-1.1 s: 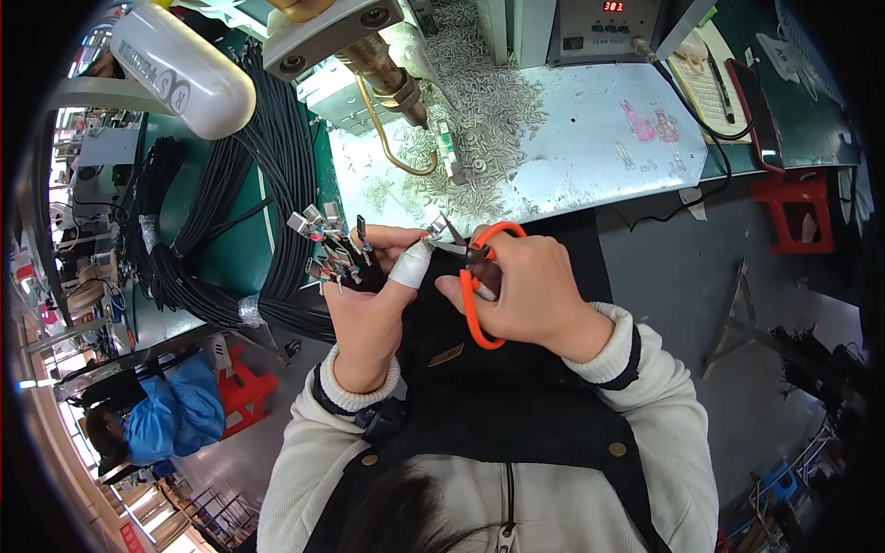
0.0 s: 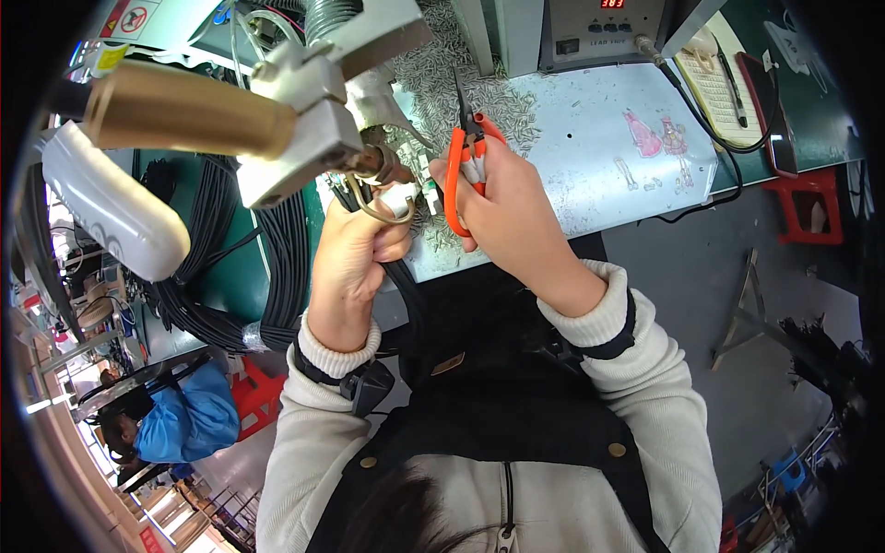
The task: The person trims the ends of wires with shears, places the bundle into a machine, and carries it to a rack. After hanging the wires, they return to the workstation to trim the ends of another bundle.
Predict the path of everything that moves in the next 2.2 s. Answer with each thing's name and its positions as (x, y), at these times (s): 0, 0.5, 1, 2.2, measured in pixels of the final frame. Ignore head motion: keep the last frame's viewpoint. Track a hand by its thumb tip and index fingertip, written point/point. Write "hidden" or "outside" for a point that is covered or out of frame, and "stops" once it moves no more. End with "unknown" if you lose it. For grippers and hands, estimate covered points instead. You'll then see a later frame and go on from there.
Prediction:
orange-handled shears: (467, 149) (470, 148) (470, 279) (481, 306)
bundle of black wires with metal connectors: (362, 198) (351, 193) (389, 291) (385, 318)
left hand: (398, 194)/(401, 180) (395, 191)/(398, 181) (433, 286)/(441, 270) (425, 303)/(418, 288)
right hand: (437, 171)/(451, 175) (440, 175)/(448, 174) (444, 264)/(458, 250) (441, 288)/(448, 273)

